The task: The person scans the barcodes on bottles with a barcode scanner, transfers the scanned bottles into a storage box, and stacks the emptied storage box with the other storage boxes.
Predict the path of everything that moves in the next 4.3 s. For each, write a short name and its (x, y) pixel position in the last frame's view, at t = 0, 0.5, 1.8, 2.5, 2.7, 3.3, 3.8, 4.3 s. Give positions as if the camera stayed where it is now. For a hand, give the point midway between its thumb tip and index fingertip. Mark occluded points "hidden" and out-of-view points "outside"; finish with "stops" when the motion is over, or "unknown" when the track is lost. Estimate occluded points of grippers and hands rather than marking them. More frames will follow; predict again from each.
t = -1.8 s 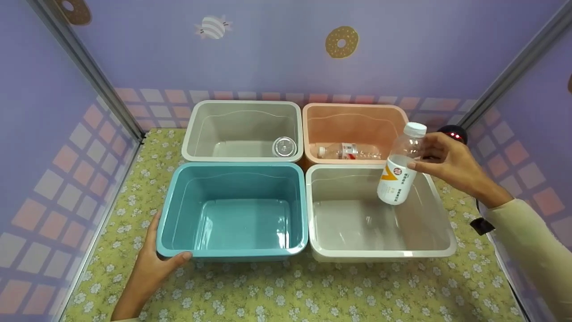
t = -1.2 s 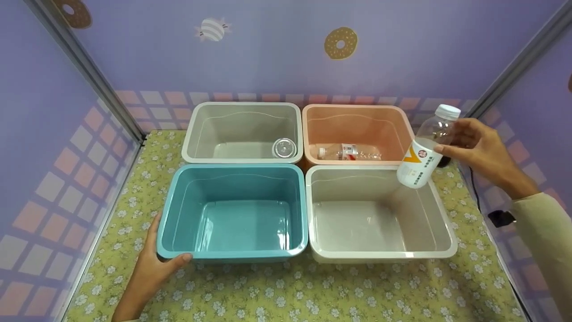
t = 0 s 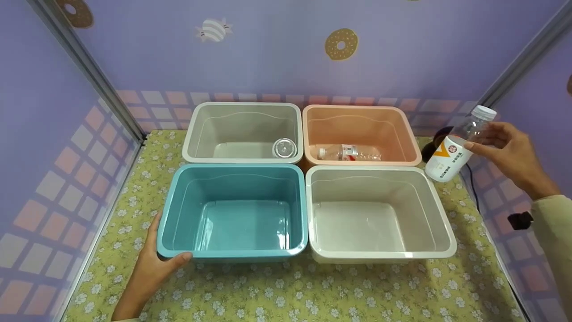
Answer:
clear bottle with white and orange label: (459, 146) (454, 151) (439, 155) (448, 151) (458, 151) (468, 153) (473, 154) (476, 156)
right hand: (469, 133) (462, 138) (435, 149) (452, 143) (459, 143) (472, 145) (475, 146) (485, 141)

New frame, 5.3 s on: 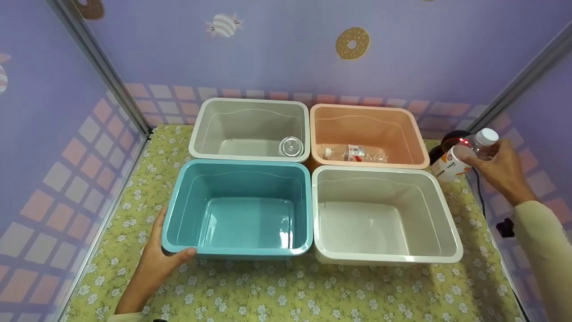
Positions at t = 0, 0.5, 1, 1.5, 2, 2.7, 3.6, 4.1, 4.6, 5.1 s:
clear bottle with white and orange label: (463, 156) (456, 161) (453, 163) (456, 160) (471, 161) (469, 156) (461, 143) (458, 138) (450, 136) (439, 134)
right hand: (466, 149) (458, 154) (456, 155) (462, 150) (471, 151) (469, 145) (466, 131) (464, 125) (451, 120) (440, 119)

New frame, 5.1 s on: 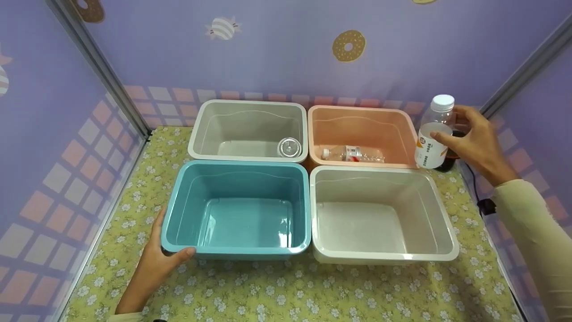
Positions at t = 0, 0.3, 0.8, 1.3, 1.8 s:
clear bottle with white and orange label: (434, 134) (425, 134) (413, 133) (401, 131) (384, 129)
right hand: (435, 119) (424, 121) (413, 117) (398, 117) (381, 115)

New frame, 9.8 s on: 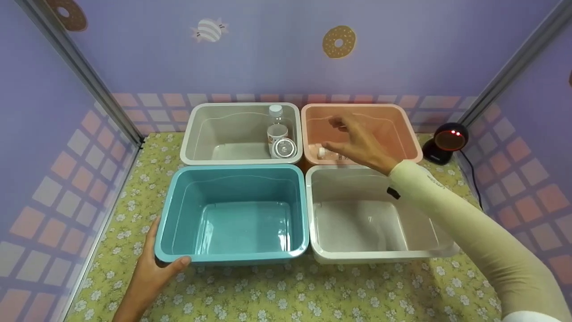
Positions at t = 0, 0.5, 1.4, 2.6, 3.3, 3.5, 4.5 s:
right hand: (322, 131) (344, 135) (368, 144) (400, 160) (413, 177) (416, 181) (426, 191)

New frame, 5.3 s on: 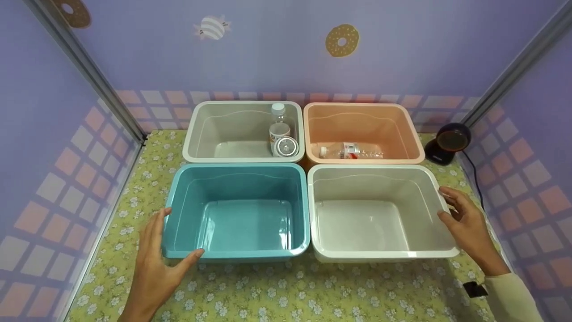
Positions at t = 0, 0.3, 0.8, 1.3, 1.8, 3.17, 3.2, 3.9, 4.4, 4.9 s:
beige plastic storage box: (380, 211) (380, 211) (380, 211) (381, 211) (384, 211) (391, 214) (391, 214) (395, 213) stops
left hand: (182, 224) (209, 224) (251, 224) (283, 222) (303, 223) (335, 234) (336, 235) (350, 232) (348, 230) (344, 225)
right hand: (435, 195) (436, 198) (436, 198) (438, 198) (441, 198) (450, 203) (450, 202) (453, 202) (455, 202) (458, 205)

